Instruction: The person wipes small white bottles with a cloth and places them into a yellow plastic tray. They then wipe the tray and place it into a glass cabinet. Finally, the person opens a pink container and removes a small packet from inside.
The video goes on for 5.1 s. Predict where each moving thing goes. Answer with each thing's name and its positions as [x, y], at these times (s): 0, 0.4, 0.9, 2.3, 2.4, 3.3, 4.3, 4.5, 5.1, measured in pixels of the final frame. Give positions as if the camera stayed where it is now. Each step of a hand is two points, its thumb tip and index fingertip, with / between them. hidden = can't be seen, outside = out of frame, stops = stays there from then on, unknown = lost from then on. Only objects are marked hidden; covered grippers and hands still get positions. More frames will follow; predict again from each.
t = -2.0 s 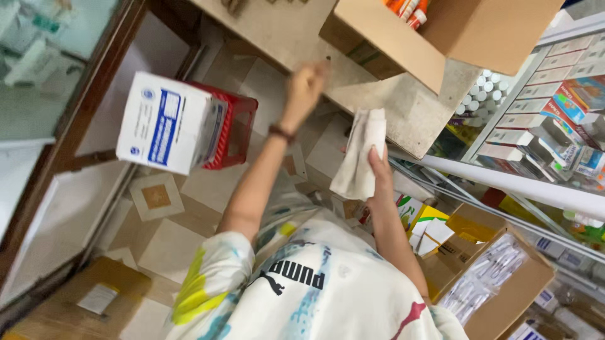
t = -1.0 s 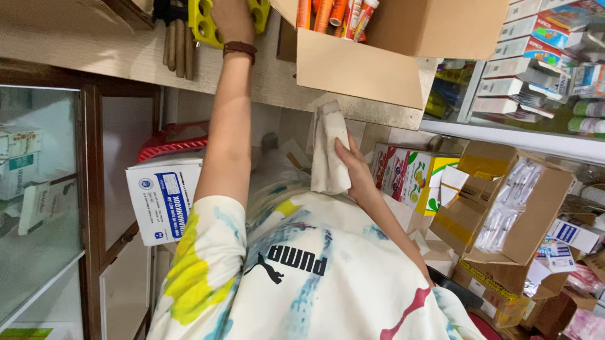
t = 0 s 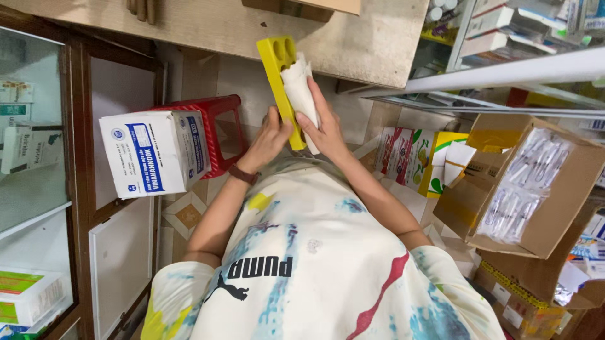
white cloth: [301, 96] [314, 119] [414, 97] [402, 158] [407, 153] [414, 116] [373, 24] [362, 36] [362, 47]
yellow plastic tray with holes: [281, 90] [334, 85] [371, 126] [396, 111] [396, 95] [393, 44] [404, 36] stops
left hand: [291, 119]/[287, 107] [312, 102]/[332, 100] [359, 130]/[372, 123] [381, 127]/[382, 110] [379, 122]/[378, 99] [373, 74]/[370, 45] outside outside outside
right hand: [299, 115]/[313, 80] [310, 151]/[313, 122] [407, 108]/[427, 86] [401, 154]/[411, 138] [405, 148]/[417, 134] [415, 111]/[422, 96] [383, 31]/[365, 16] [367, 34]/[360, 22] [361, 42]/[359, 30]

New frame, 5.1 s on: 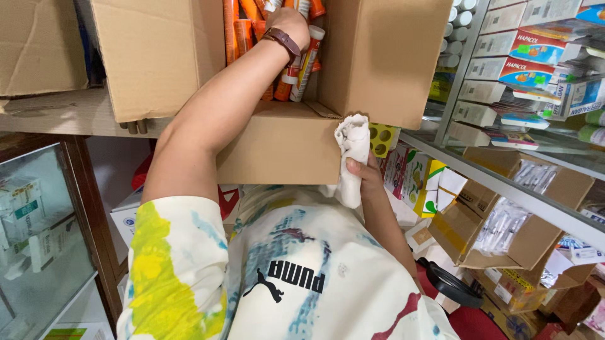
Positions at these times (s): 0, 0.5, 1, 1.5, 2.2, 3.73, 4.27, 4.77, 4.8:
white cloth: [352, 159] [361, 168] [421, 227] [408, 240] [438, 227] [398, 218] [401, 222] stops
white tube with orange-yellow label: hidden [286, 43] [448, 212] [436, 205] [415, 219] [400, 189] [409, 97] stops
left hand: [298, 41]/[293, 23] [304, 32]/[298, 26] [413, 227]/[427, 190] [394, 230]/[417, 190] [375, 236]/[398, 209] [388, 170]/[395, 156] [414, 81]/[398, 81] unknown
right hand: [350, 163]/[347, 134] [373, 177]/[359, 147] [438, 235]/[452, 195] [412, 240]/[434, 218] [465, 219]/[478, 196] [406, 207]/[414, 192] [414, 210]/[421, 197] stops

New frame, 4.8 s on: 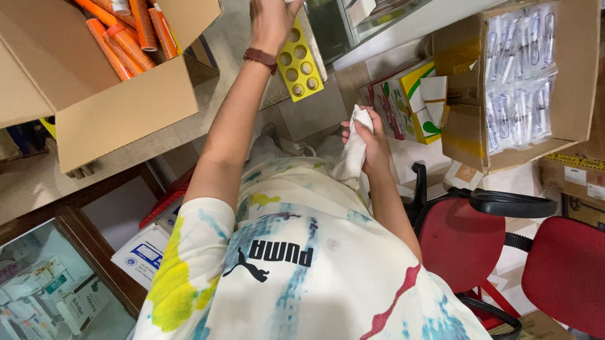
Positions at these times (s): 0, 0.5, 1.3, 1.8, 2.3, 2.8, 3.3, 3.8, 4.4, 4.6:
white cloth: [354, 144] [335, 135] [302, 124] [295, 124] [286, 125] [309, 142] [273, 102] [327, 160] [327, 153] [303, 126]
white tube with orange-yellow label: hidden hidden hidden hidden [125, 61] [287, 138] [269, 81] [293, 119] [273, 114] [285, 120]
left hand: outside/[286, 0] [295, 59]/[287, 17] [187, 8]/[175, 4] [175, 7]/outside [74, 43]/[71, 13] [274, 99]/[283, 86] [272, 80]/[277, 75] [266, 85]/[282, 66] [259, 82]/[262, 68] [274, 89]/[277, 75]
right hand: [356, 123]/[361, 107] [336, 120]/[343, 96] [299, 104]/[303, 80] [291, 103]/[296, 79] [287, 102]/[282, 79] [305, 126]/[301, 100] [278, 134]/[261, 114] [321, 145]/[311, 117] [318, 143]/[317, 120] [292, 123]/[289, 102]

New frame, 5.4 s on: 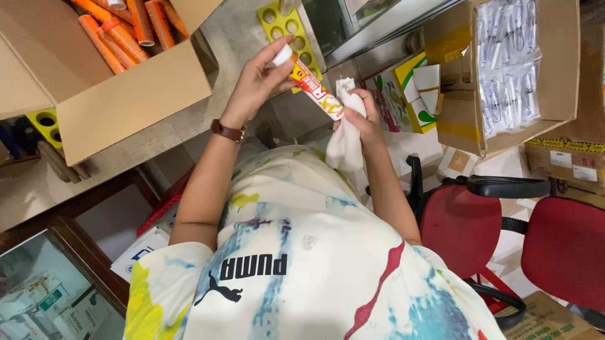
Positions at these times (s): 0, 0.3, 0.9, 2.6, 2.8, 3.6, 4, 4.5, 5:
white cloth: [346, 127] [344, 117] [358, 120] [303, 113] [308, 117] [303, 106] [295, 86] [339, 105] [318, 115]
white tube with orange-yellow label: [310, 83] [301, 48] [291, 7] [297, 14] stops
white tube with orange-yellow label: hidden hidden hidden hidden hidden outside [243, 34] [329, 82] [319, 76]
left hand: [288, 64]/[290, 39] [293, 39]/[284, 19] [303, 11]/outside unknown
right hand: [346, 111]/[350, 94] [351, 93]/[352, 79] [365, 97]/[364, 84] [298, 86]/[296, 72] [301, 92]/[301, 77] [304, 76]/[301, 62] [318, 58]/[309, 40] [359, 73]/[357, 60] [327, 76]/[325, 64]

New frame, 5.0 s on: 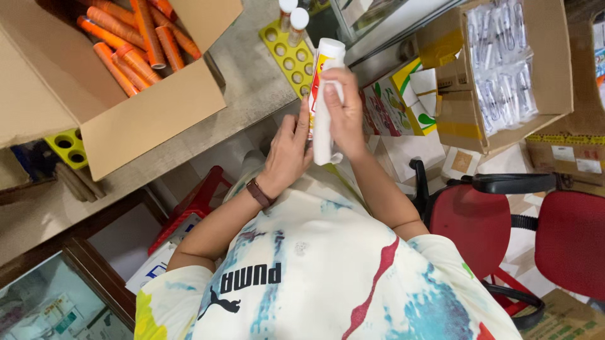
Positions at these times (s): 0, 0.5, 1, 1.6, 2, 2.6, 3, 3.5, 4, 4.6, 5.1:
white cloth: [323, 123] [344, 142] [348, 158] [339, 122] [333, 139] [354, 129] [367, 131] [368, 130] [364, 128] [348, 114] [282, 119]
white tube with orange-yellow label: [322, 87] [314, 119] [311, 117] [298, 108] [298, 97] [303, 74] [297, 48] [306, 51] [307, 42] stops
left hand: [312, 145]/[303, 99] [290, 93]/[293, 73] [295, 81]/[302, 84] [289, 76]/[287, 74] [283, 66]/[283, 62] [294, 69]/[288, 51] [300, 52]/[297, 30] [316, 50]/[313, 26] [315, 43]/[312, 27] [305, 84]/[305, 64] unknown
right hand: [330, 86]/[328, 76] [319, 105]/[314, 101] [329, 126]/[325, 121] [327, 111]/[333, 86] [320, 130]/[320, 109] [350, 110]/[358, 93] [368, 114]/[368, 104] [368, 113]/[367, 103] [363, 112]/[364, 102] [348, 97]/[345, 84] [275, 96]/[265, 76]

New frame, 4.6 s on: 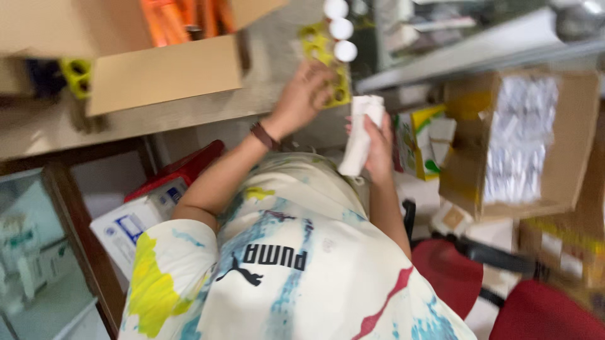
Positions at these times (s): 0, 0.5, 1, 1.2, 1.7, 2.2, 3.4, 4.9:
white cloth: [361, 134] [296, 117] [305, 112] [304, 108] [303, 99] [335, 111] [333, 155] [321, 140]
white tube with red label: hidden hidden outside outside outside [315, 75] [323, 93] [311, 94]
right hand: [366, 118]/[368, 105] [296, 92]/[294, 70] [303, 90]/[305, 75] [302, 86]/[303, 72] [309, 71]/[305, 54] [367, 80]/[369, 58] [324, 129]/[321, 120] [311, 141]/[309, 116]

